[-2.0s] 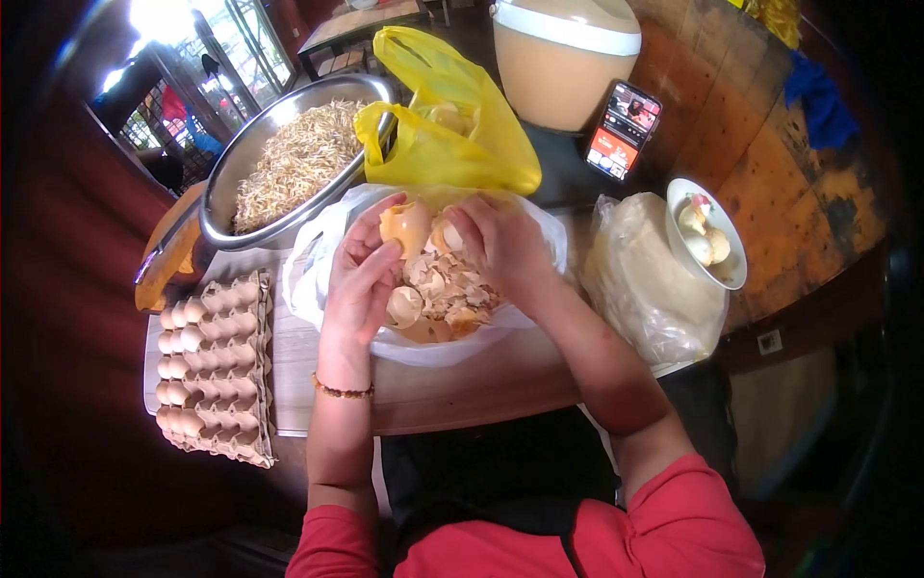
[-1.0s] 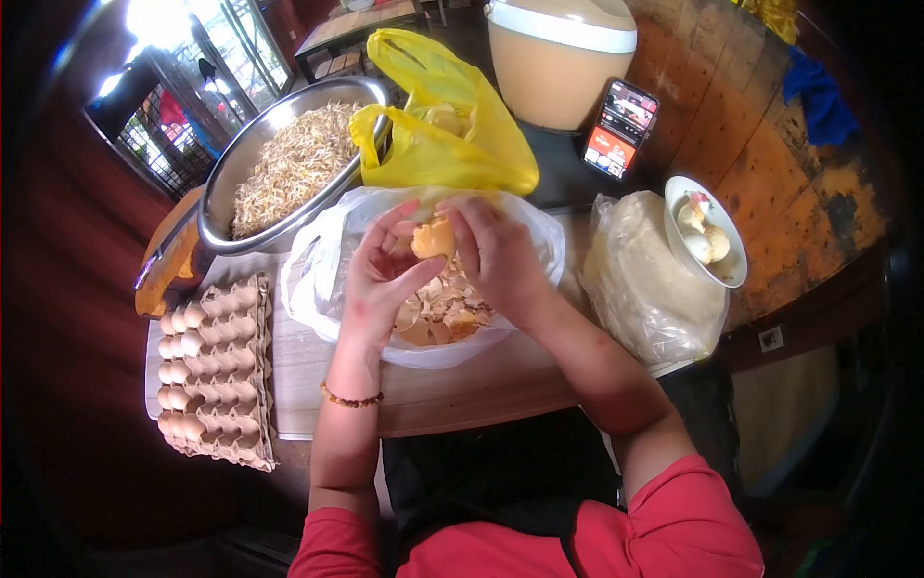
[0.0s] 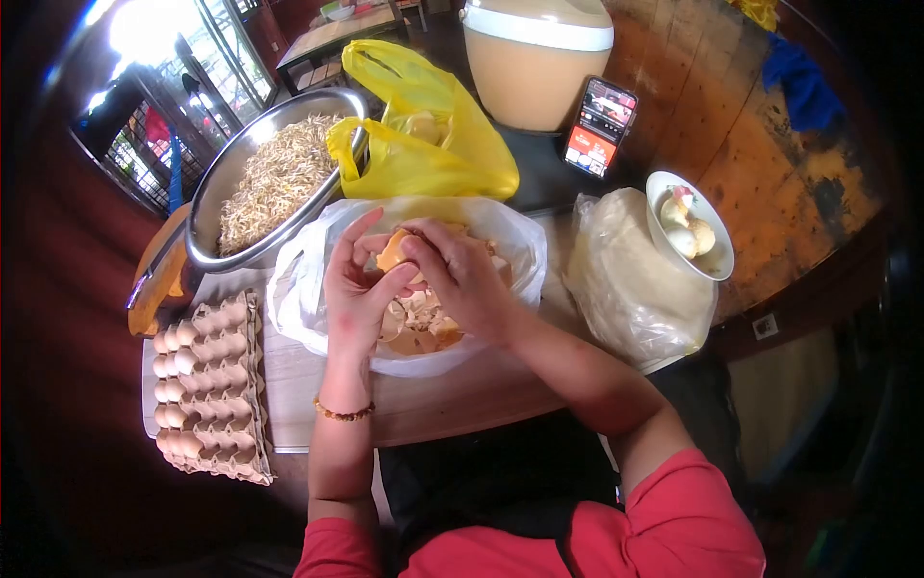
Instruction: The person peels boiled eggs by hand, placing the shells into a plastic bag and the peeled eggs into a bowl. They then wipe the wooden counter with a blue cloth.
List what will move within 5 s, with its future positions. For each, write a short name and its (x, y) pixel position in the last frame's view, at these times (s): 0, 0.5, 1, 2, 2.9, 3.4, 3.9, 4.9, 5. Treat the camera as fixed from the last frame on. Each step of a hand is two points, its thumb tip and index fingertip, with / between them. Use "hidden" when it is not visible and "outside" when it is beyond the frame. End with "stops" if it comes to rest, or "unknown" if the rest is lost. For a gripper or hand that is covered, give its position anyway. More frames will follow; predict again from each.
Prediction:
left hand: (411, 264)/(379, 209) (416, 266)/(381, 208) (417, 267)/(383, 207) (419, 271)/(369, 202) (419, 267)/(377, 202) (407, 255)/(401, 225) (373, 245)/(381, 214) (396, 252)/(399, 243) (394, 252)/(398, 244)
right hand: (408, 242)/(407, 233) (417, 237)/(425, 241) (430, 231)/(432, 225) (415, 237)/(413, 224) (437, 219)/(436, 220) (431, 231)/(437, 222) (438, 217)/(447, 213) (423, 258)/(420, 230) (423, 253)/(420, 229)

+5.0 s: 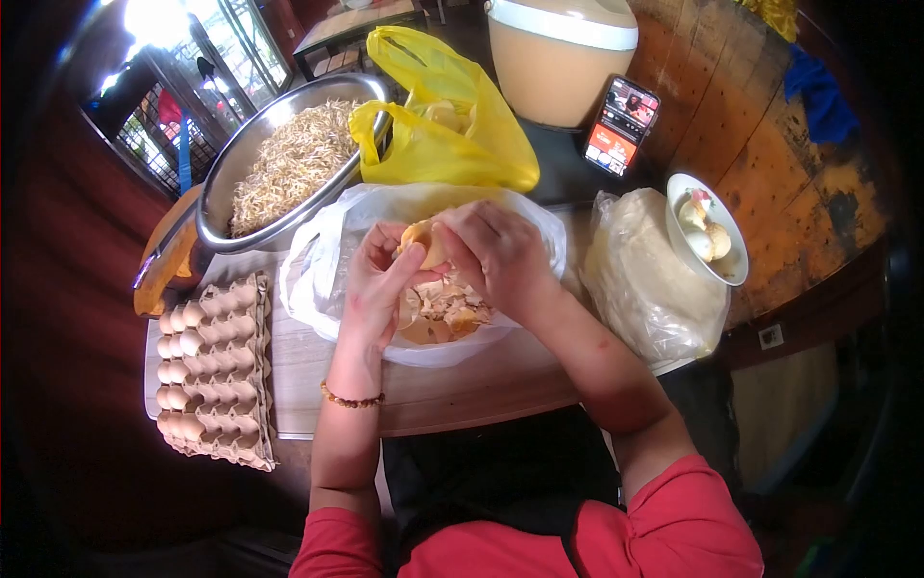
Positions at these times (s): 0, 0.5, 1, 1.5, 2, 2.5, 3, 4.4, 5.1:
left hand: (415, 238)/(419, 230) (417, 243)/(413, 233) (418, 239)/(420, 226) (419, 242)/(421, 230) (382, 230)/(409, 219) (391, 229)/(424, 222) (390, 228)/(421, 225) (412, 244)/(412, 214) (410, 242)/(409, 209)
right hand: (444, 241)/(443, 216) (435, 240)/(439, 227) (446, 232)/(454, 222) (438, 235)/(444, 223) (457, 215)/(467, 208) (423, 265)/(416, 205) (429, 249)/(429, 216) (437, 240)/(446, 221) (457, 214)/(458, 203)

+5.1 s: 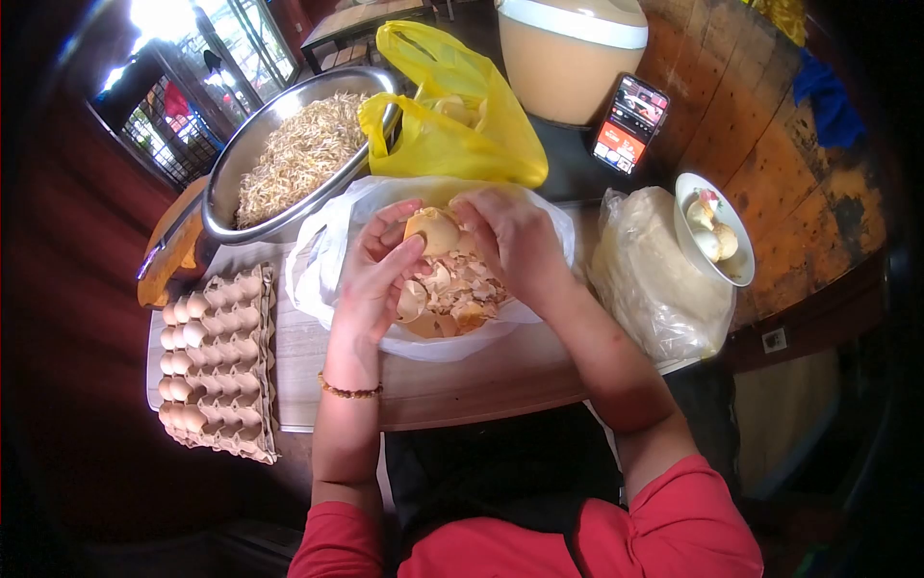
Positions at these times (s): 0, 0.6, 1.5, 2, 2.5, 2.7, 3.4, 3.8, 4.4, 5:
orange-brown boiled egg: (432, 231) (432, 233) (428, 227) (433, 233) (440, 231) (436, 232) (427, 228) (427, 221) (432, 222) (420, 215)
left hand: (418, 235)/(418, 202) (428, 236)/(416, 202) (423, 237)/(411, 194) (432, 240)/(412, 195) (434, 244)/(415, 194) (422, 246)/(412, 191) (422, 240)/(403, 189) (425, 241)/(402, 181) (431, 239)/(404, 185) (420, 240)/(390, 175)
right hand: (467, 207)/(468, 196) (452, 231)/(455, 212) (446, 224)/(451, 207) (456, 218)/(455, 211) (472, 204)/(472, 199) (482, 194)/(485, 188) (455, 221)/(454, 207) (472, 205)/(476, 197) (442, 222)/(444, 200) (488, 225)/(481, 227)

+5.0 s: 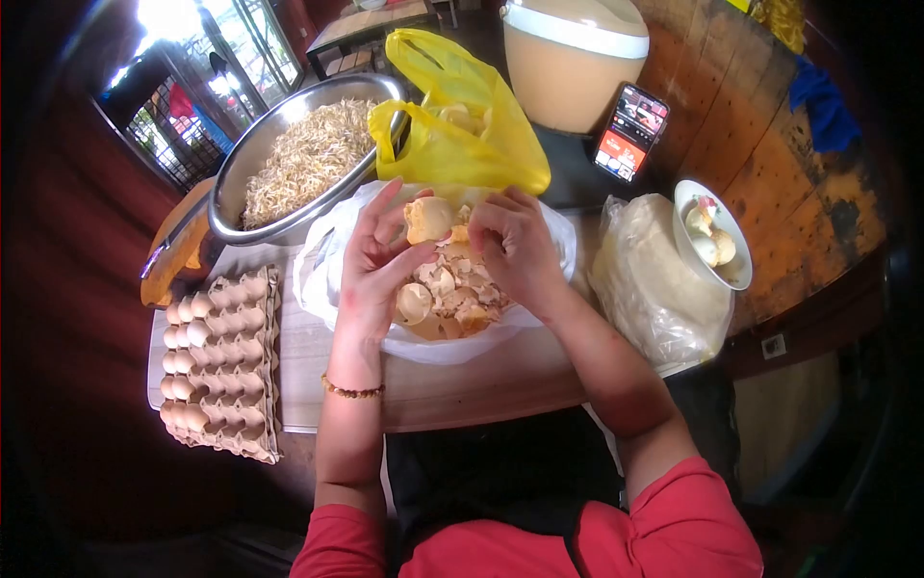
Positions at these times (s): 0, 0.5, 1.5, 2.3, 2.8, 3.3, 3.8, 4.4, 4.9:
orange-brown boiled egg: (427, 220) (434, 222) (428, 233) (427, 213) (437, 224) (449, 234) (392, 56) hidden hidden
left hand: (427, 243)/(399, 180) (434, 246)/(398, 176) (422, 240)/(406, 190) (437, 238)/(356, 174) (442, 247)/(391, 181) (454, 257)/(407, 185) (413, 87)/(390, 39) (451, 40)/outside (217, 240)/(200, 221)
right hand: (493, 230)/(486, 232) (445, 239)/(451, 205) (452, 241)/(444, 207) (444, 232)/(443, 211) (435, 251)/(440, 216) (448, 230)/(453, 201) (461, 227)/(482, 169) (472, 218)/(482, 176) (459, 228)/(459, 215)

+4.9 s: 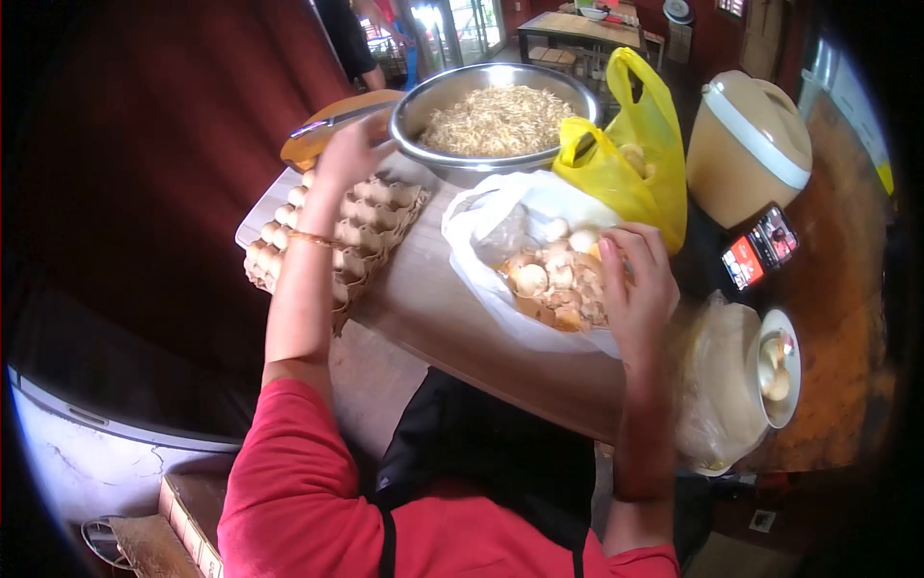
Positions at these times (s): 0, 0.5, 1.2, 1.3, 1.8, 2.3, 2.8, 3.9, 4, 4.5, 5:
pale boiled egg: (330, 204) (317, 207) (471, 245) (534, 243) (601, 242) (597, 241) (596, 240) (590, 243) (590, 246) (590, 246) (579, 218)
left hand: (399, 142)/(389, 120) (334, 198)/(326, 183) (479, 256)/(481, 212) (528, 249)/(544, 220) (592, 230)/(610, 236) (591, 231)/(608, 235) (588, 227)/(603, 233) (583, 211)/(596, 234) (585, 215)/(593, 241) (586, 217)/(590, 238) (569, 200)/(579, 202)
right hand: (606, 242)/(610, 233) (604, 242)/(608, 237) (562, 269)/(578, 231) (552, 281)/(576, 217) (591, 256)/(609, 210) (594, 253)/(605, 212) (595, 249)/(606, 209) (602, 251)/(608, 230) (604, 249)/(610, 234) (605, 248)/(610, 242) (592, 252)/(597, 244)

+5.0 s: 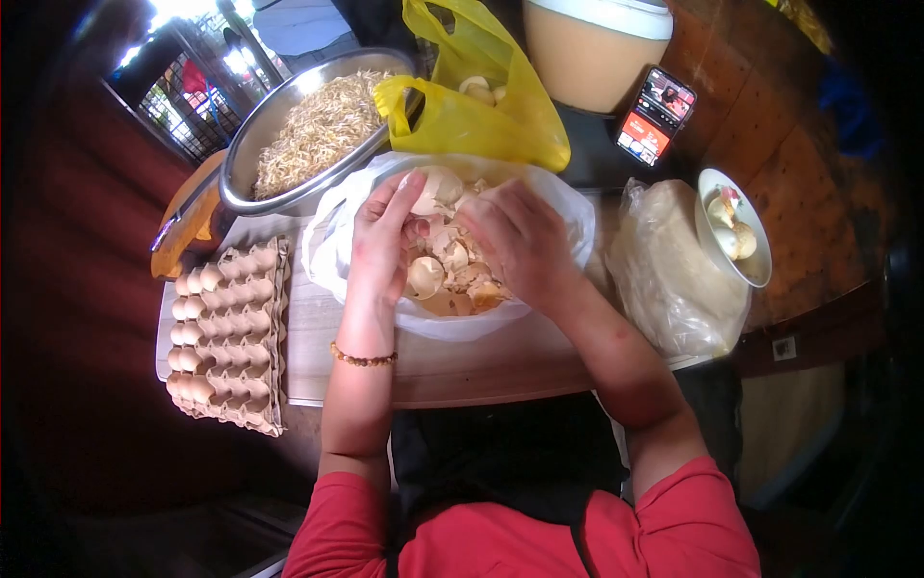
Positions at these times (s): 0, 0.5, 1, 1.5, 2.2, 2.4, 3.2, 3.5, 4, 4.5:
pale boiled egg: (433, 189) (434, 181) (481, 197) (455, 183) (476, 203) (476, 204) (456, 189) (449, 187) (442, 188) (462, 196)
left hand: (415, 173)/(429, 169) (412, 177)/(419, 159) (474, 207)/(464, 183) (428, 185)/(439, 164) (469, 211)/(480, 188) (474, 218)/(478, 190) (443, 197)/(458, 182) (421, 187)/(458, 180) (406, 188)/(440, 179) (433, 186)/(462, 180)
right hand: (468, 217)/(468, 206) (478, 197)/(481, 187) (502, 177)/(502, 174) (513, 172)/(513, 164) (494, 181)/(493, 189) (502, 177)/(497, 188) (511, 168)/(518, 181) (513, 164)/(520, 184) (497, 179)/(506, 180) (481, 194)/(482, 167)

